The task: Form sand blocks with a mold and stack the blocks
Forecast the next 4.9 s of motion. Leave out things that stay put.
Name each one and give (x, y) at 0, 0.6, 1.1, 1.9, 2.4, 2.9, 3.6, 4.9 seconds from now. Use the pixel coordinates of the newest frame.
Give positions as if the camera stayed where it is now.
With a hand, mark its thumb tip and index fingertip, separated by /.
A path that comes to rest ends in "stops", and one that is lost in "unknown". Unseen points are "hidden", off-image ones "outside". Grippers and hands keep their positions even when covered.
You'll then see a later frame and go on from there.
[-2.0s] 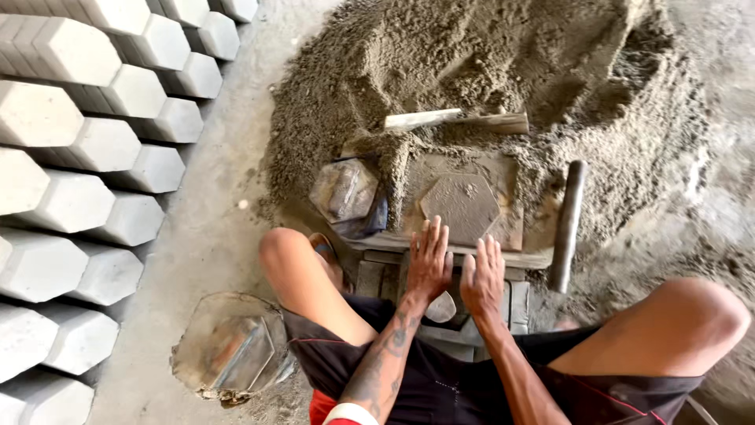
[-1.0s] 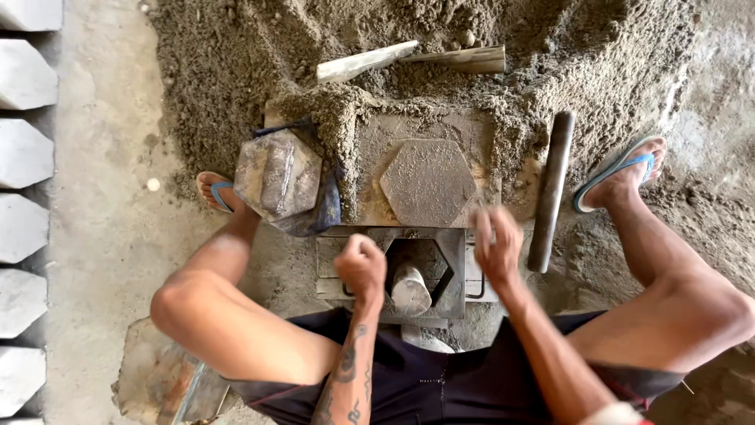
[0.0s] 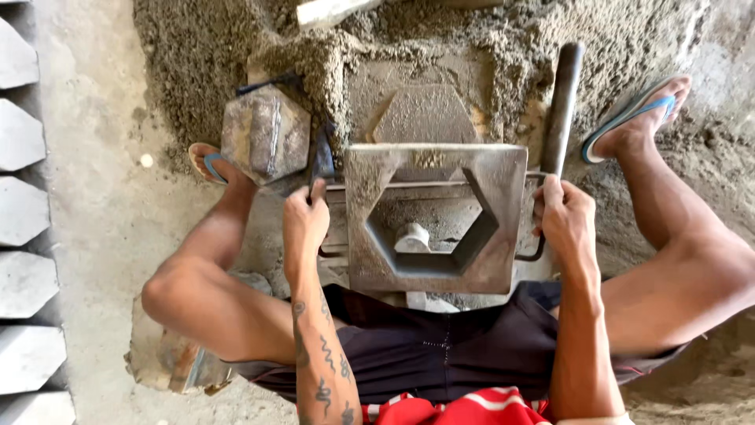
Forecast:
square metal mold with hexagonal cavity and handles: (434, 218) (427, 120) stops
pale scraper board: (334, 9) (334, 9) (334, 9) (334, 9) outside outside hidden (391, 100)
dark brownish scraper board: outside outside outside outside outside outside hidden (456, 33)
left hand: (315, 183)/(324, 209) (317, 87)/(321, 114) (501, 132)/(488, 55) (397, 24)/(390, 12) (346, 6)/outside outside outside (399, 98)/(390, 92)
right hand: (552, 176)/(535, 199) (539, 68)/(522, 85) (512, 60)/(495, 52) outside (464, 1)/outside outside (429, 43)/(440, 28) (479, 73)/(475, 57)

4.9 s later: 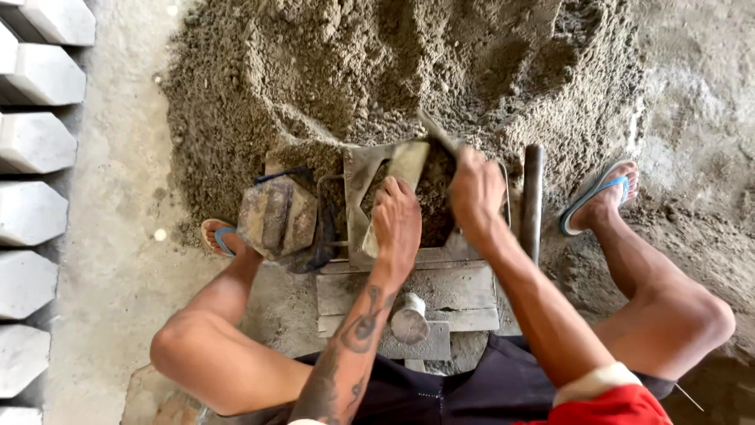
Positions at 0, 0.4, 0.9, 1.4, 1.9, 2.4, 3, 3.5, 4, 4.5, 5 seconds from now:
pale scraper board: (395, 195) (361, 182) (353, 181) (341, 198) (391, 183) (365, 202) (399, 168) (359, 194) (358, 176) (356, 178) (355, 191)
dark brownish scraper board: (446, 142) (440, 176) (396, 129) (408, 141) (447, 166) (426, 179) (449, 252) (443, 161) (469, 120) (467, 120) (417, 165)
left hand: (401, 193)/(394, 187) (368, 204)/(359, 193) (357, 203)/(345, 194) (350, 213)/(335, 202) (404, 188)/(393, 171) (371, 198)/(351, 186) (403, 178)/(419, 158) (367, 208)/(354, 188) (365, 193)/(357, 182) (362, 193)/(353, 178) (362, 212)/(357, 194)
right hand: (466, 172)/(462, 160) (458, 160)/(451, 166) (405, 131)/(402, 137) (436, 131)/(427, 134) (462, 194)/(456, 190) (466, 187)/(444, 180) (469, 238)/(472, 244) (486, 174)/(479, 168) (481, 110)/(464, 109) (468, 122)/(455, 111) (459, 177)/(434, 166)

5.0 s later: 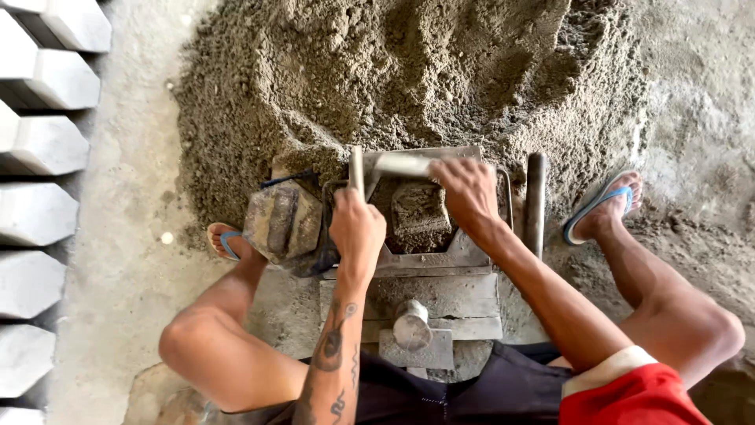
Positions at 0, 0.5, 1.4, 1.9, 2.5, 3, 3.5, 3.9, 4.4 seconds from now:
pale scraper board: (357, 191) (398, 187) (348, 121) (360, 128) stops
dark brownish scraper board: (419, 166) (441, 190) (440, 166) (436, 118) (446, 122) stops
hexagonal press plate with rust-colored handle: (199, 414) (199, 414) (199, 414) (199, 414) (199, 414) (199, 414) (199, 414) (221, 407) (221, 382)
left hand: (364, 212)/(360, 195) (409, 197)/(397, 187) (350, 127)/(359, 112) (368, 127)/(376, 114) (421, 136)/(423, 122) (497, 245)/(509, 195) (222, 344)/(211, 315) outside (197, 421)/(173, 406)
right hand: (459, 179)/(435, 169) (459, 227)/(456, 217) (476, 157)/(475, 166) (446, 123)/(447, 119) (508, 137)/(451, 121) (502, 174)/(455, 179) (257, 305)/(245, 295) outside/(178, 420) (211, 389)/(182, 385)

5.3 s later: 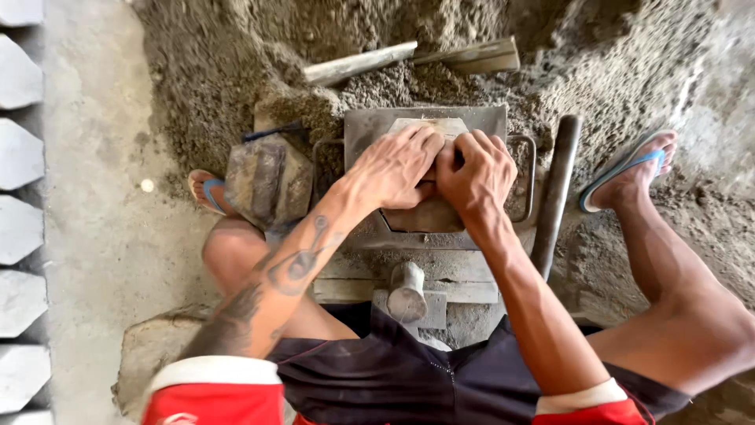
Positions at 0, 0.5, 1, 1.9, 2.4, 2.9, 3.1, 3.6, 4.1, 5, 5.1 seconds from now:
hexagonal press plate with rust-colored handle: (427, 174) (422, 199) (424, 182) (411, 179) (406, 178) (410, 181) stops
dark cylindrical metal rod: (556, 198) (556, 198) (556, 198) (488, 190) (428, 183) (436, 195) (437, 241) (404, 223) (443, 229) (446, 241) (472, 241)
left hand: (426, 187)/(435, 154) (420, 186)/(423, 181) (441, 200)/(424, 174) (412, 225)/(404, 150) (385, 226)/(388, 143) (392, 217)/(388, 140) (394, 216)/(390, 140) (383, 228)/(383, 145) (382, 226)/(384, 143) (398, 228)/(391, 140) (420, 213)/(404, 136)
right hand: (451, 148)/(460, 162) (441, 175)/(445, 191) (540, 205)/(567, 203) (481, 290)/(455, 311) (426, 192)/(418, 233) (431, 192)/(424, 237) (440, 217)/(427, 262) (407, 233)/(402, 269) (439, 225)/(431, 265) (448, 230)/(435, 271) (478, 227)/(457, 269)

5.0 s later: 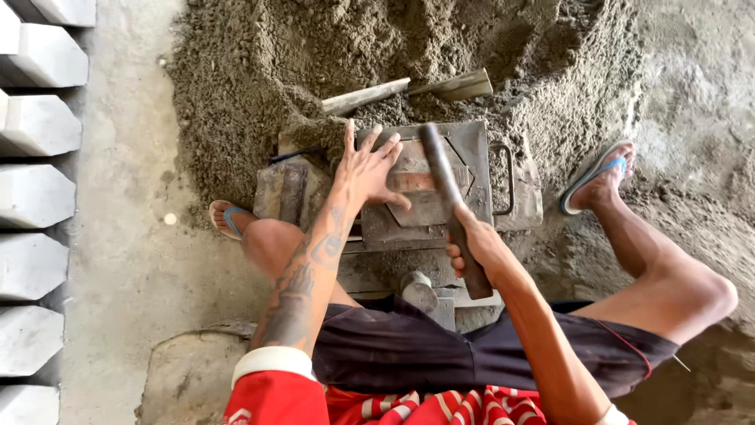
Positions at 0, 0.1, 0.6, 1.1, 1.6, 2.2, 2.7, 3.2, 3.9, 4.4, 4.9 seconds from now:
hexagonal press plate with rust-colored handle: (422, 181) (422, 180) (420, 179) (417, 177) (373, 166) (187, 401) (208, 414) stops
dark cylindrical metal rod: (455, 210) (477, 208) (491, 202) (488, 214) stops
thin rectangular metal sheet: (682, 364) (682, 364) (682, 364) (682, 364) (682, 364) (682, 364) (682, 364) (682, 364) (682, 364) outside (635, 235)
left hand: (412, 214)/(400, 145) (429, 201)/(410, 141) (434, 198)/(413, 145) (420, 192)/(411, 172) (379, 186)/(364, 162) (209, 399)/(182, 398) (198, 346)/(181, 335) (553, 296)/(552, 252) (643, 338)/(616, 325) (669, 349)/(641, 357) (506, 196)/(517, 209)
right hand: (456, 202)/(448, 240) (479, 197)/(466, 236) (493, 207)/(485, 227) (434, 188)/(432, 172) (393, 185)/(379, 155) (213, 379)/(199, 374) (192, 341)/(191, 319) (540, 266)/(519, 246) (733, 378)/(704, 380) outside (623, 274)/(630, 270)

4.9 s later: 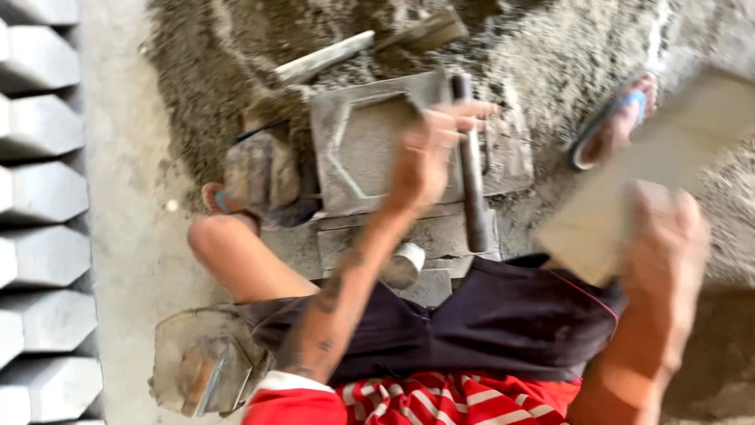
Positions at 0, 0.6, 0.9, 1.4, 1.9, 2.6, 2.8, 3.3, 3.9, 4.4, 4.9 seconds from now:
thin rectangular metal sheet: (649, 171) (328, 172) (338, 179) (437, 169) (405, 118) (348, 154) (409, 56) (373, 115) (406, 124) outside (577, 335)
left hand: (449, 125)/(471, 142) (238, 149)/(264, 118) (251, 139)/(277, 110) (282, 136)/(308, 114) (277, 138)/(309, 116) (231, 149)/(269, 117) (230, 147)/(273, 118) (240, 140)/(280, 113) (279, 158)/(292, 123) outside (673, 290)/(638, 277)
right hand: (635, 220)/(643, 215) (333, 180)/(351, 190) (345, 183)/(365, 194) (441, 176)/(453, 198) (434, 147)/(436, 140) (371, 165)/(381, 167) (435, 104)/(427, 109) (414, 122)/(400, 113) (412, 159)/(419, 164) outside (570, 331)/(565, 329)

